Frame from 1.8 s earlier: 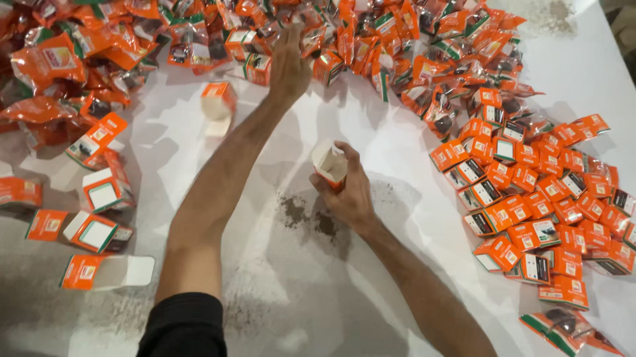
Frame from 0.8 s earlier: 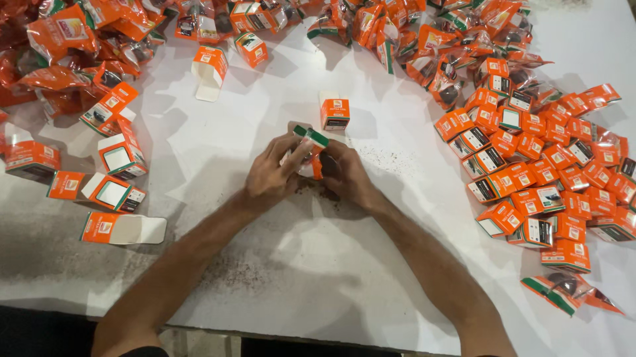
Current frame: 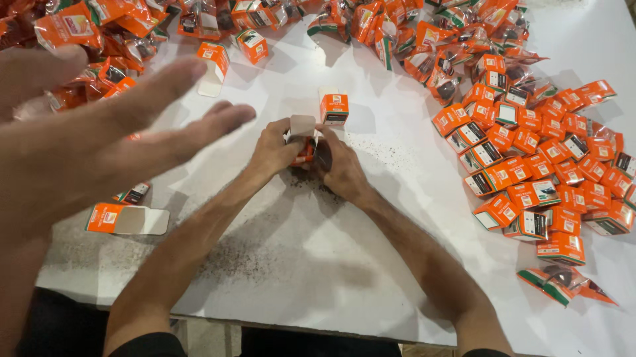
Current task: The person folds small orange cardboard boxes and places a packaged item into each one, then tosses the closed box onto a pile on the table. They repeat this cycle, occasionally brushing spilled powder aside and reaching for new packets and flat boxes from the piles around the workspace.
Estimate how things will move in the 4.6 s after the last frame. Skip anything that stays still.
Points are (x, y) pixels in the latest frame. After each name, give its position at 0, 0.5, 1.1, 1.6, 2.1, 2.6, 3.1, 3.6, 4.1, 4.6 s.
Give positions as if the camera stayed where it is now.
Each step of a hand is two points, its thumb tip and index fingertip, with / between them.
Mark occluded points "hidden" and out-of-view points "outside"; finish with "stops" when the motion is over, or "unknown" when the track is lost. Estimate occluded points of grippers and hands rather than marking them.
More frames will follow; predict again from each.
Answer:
small orange cardboard box: (303, 151) (311, 152) (350, 156) (341, 139) (433, 101) stops
small orange cardboard box: (334, 107) (334, 107) (334, 107) (334, 107) (371, 123) (364, 128) (333, 138) (332, 152) (329, 153) (318, 143)
orange and clear plastic packet: hidden hidden hidden hidden hidden (352, 39) (295, 102) (324, 147) (325, 150) hidden
left hand: (299, 141)/(304, 129) (300, 139)/(307, 139) (337, 161)/(338, 148) (299, 149)/(302, 137) (357, 136)/(370, 116) (350, 51)/(353, 11) (298, 108)/(293, 88) (320, 164)/(324, 139) (320, 145)/(312, 128) (311, 147)/(319, 141)
right hand: (309, 166)/(315, 130) (319, 166)/(315, 144) (343, 170)/(352, 140) (339, 148)/(349, 138) (367, 127)/(386, 107) (353, 144)/(369, 116) (331, 157)/(333, 130) (326, 174)/(322, 136) (325, 168)/(326, 136) (332, 170)/(320, 141)

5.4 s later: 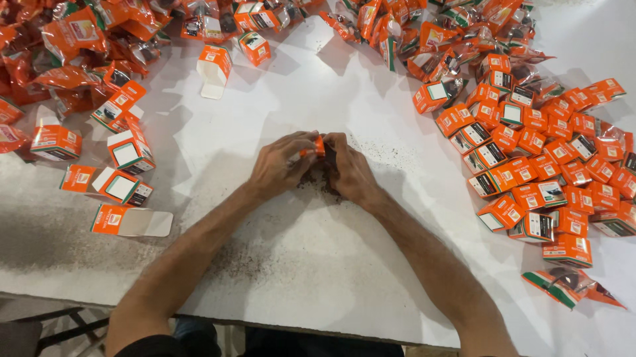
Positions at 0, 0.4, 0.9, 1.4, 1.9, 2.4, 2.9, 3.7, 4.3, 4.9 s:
small orange cardboard box: (316, 148) (318, 149) (415, 90) stops
small orange cardboard box: (214, 65) (214, 65) (223, 61) (323, 139) (315, 147) (323, 149) (320, 151) (309, 152) (319, 150) (385, 87)
orange and clear plastic packet: hidden hidden hidden hidden (217, 91) (314, 146) (310, 143) hidden hidden hidden
left hand: (315, 158)/(315, 146) (308, 167)/(320, 153) (238, 77)/(209, 39) (227, 31)/outside (223, 98)/(219, 81) (312, 164)/(315, 140) (305, 143)/(296, 122) (307, 138)/(305, 137) (312, 162)/(311, 153) (285, 73)/(261, 36)
right hand: (330, 169)/(328, 142) (326, 169)/(320, 154) (319, 157)/(327, 119) (318, 155)/(332, 127) (313, 165)/(317, 137) (319, 167)/(317, 141) (316, 169)/(320, 136) (316, 169)/(315, 144) (325, 168)/(326, 139) (326, 147)/(340, 114)

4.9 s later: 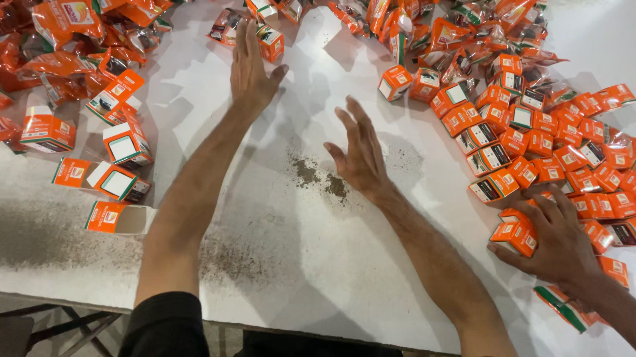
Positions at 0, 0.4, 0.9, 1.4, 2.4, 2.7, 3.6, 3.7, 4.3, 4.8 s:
small orange cardboard box: (425, 84) (425, 84) (425, 84) (425, 84) (425, 84) (425, 84) (425, 84) (425, 84) (495, 107) hidden
small orange cardboard box: (269, 43) (344, 126) (331, 130) (335, 136) (322, 136) (328, 135) (357, 84) (378, 72) (449, 130) (467, 120)
small orange cardboard box: (115, 218) (115, 218) (115, 218) (115, 218) (115, 218) (115, 218) (115, 218) (115, 218) (115, 218) (93, 221)
orange and clear plastic packet: (228, 28) (228, 28) (258, 49) (327, 137) (323, 129) hidden hidden hidden hidden hidden
left hand: (289, 63)/(265, 22) (320, 142)/(347, 114) (268, 60)/(264, 41) (316, 151)/(331, 125) (315, 126)/(317, 126) (322, 128)/(332, 115) (317, 145)/(313, 124) (312, 142)/(311, 123) (309, 144)/(310, 126) (168, 162)/(127, 140)
right hand: (329, 142)/(345, 108) (342, 137)/(357, 103) (326, 147)/(333, 116) (329, 152)/(333, 127) (333, 156)/(328, 130) (329, 153)/(337, 129) (349, 86)/(367, 64) (361, 79)/(386, 48) (437, 139)/(459, 115) (369, 164)/(373, 134)

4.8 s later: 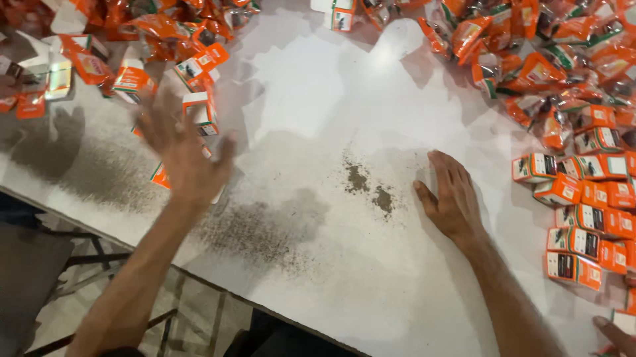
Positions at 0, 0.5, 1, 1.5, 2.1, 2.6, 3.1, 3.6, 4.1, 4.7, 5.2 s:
small orange cardboard box: (165, 177) (296, 92) (296, 92) (367, 133) (385, 166) (382, 171) (388, 176) (384, 175) (380, 167) (375, 165) (383, 173)
orange and clear plastic packet: hidden hidden (269, 53) (394, 97) (397, 97) (356, 108) (386, 168) (376, 166) (378, 162) (375, 161) hidden
left hand: (230, 135)/(201, 107) (271, 50)/(228, 12) (255, 18)/(212, 1) (353, 155)/(368, 112) (374, 101)/(406, 77) (354, 123)/(358, 107) (382, 185)/(387, 167) (380, 163)/(375, 156) (383, 164)/(377, 148) (369, 163)/(378, 154) (379, 165)/(391, 152)
right hand: (418, 184)/(429, 156) (405, 174)/(414, 148) (399, 176)/(405, 151) (398, 173)/(411, 150) (379, 180)/(397, 155) (375, 188)/(388, 162) (380, 194)/(389, 163) (376, 191)/(386, 163) (382, 189)/(400, 149) (380, 188)/(390, 154) (375, 187)/(394, 166)

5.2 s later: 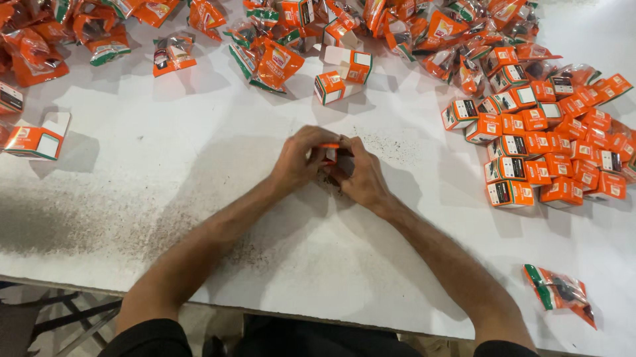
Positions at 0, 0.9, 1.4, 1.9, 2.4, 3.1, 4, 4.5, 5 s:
small orange cardboard box: (330, 155) (365, 134) (452, 87) stops
small orange cardboard box: (330, 86) (330, 86) (372, 122) (333, 143) (336, 149) (326, 145) (332, 146) (332, 142) (423, 92)
small orange cardboard box: (356, 65) (356, 65) (356, 65) (356, 65) (356, 65) (356, 65) (356, 65) (356, 65) (373, 65)
orange and clear plastic packet: (277, 64) (277, 64) (277, 64) (293, 92) (326, 144) (319, 143) hidden hidden hidden
left hand: (324, 149)/(333, 134) (318, 157)/(324, 133) (338, 149)/(345, 126) (297, 102)/(302, 86) (328, 164)/(331, 141) (320, 136)/(320, 136) (322, 158)/(330, 143) (327, 164)/(329, 150) (372, 71)/(365, 55)
right hand: (328, 170)/(339, 146) (356, 149)/(366, 115) (355, 135)/(357, 123) (325, 164)/(335, 135) (336, 166)/(334, 142) (331, 166)/(336, 136) (336, 164)/(349, 138) (340, 163)/(334, 149) (373, 126)/(400, 104)

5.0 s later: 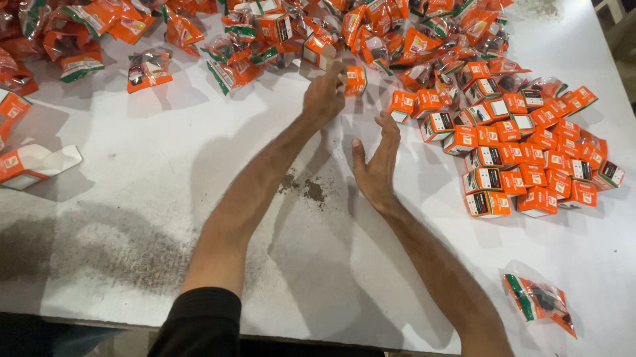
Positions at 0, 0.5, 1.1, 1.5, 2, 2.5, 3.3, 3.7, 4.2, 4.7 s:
small orange cardboard box: (352, 80) (335, 142) (316, 157) (322, 163) (306, 159) (305, 157) (317, 159) (318, 161) (369, 122) (384, 108)
orange and clear plastic packet: (232, 72) (240, 69) (286, 146) (310, 158) (303, 155) (303, 151) hidden hidden hidden hidden
left hand: (352, 86)/(345, 70) (244, 83)/(235, 60) (295, 158)/(290, 148) (307, 175)/(314, 155) (305, 154)/(293, 134) (289, 149)/(300, 149) (310, 168)/(314, 157) (307, 174)/(309, 167) (303, 155)/(305, 139) (319, 77)/(333, 53)
right hand: (354, 139)/(380, 117) (327, 154)/(338, 132) (315, 177)/(318, 150) (314, 177)/(318, 152) (306, 181)/(318, 147) (318, 178)/(313, 153) (316, 175)/(329, 148) (314, 177)/(327, 149) (343, 147)/(367, 118) (331, 156)/(342, 126)

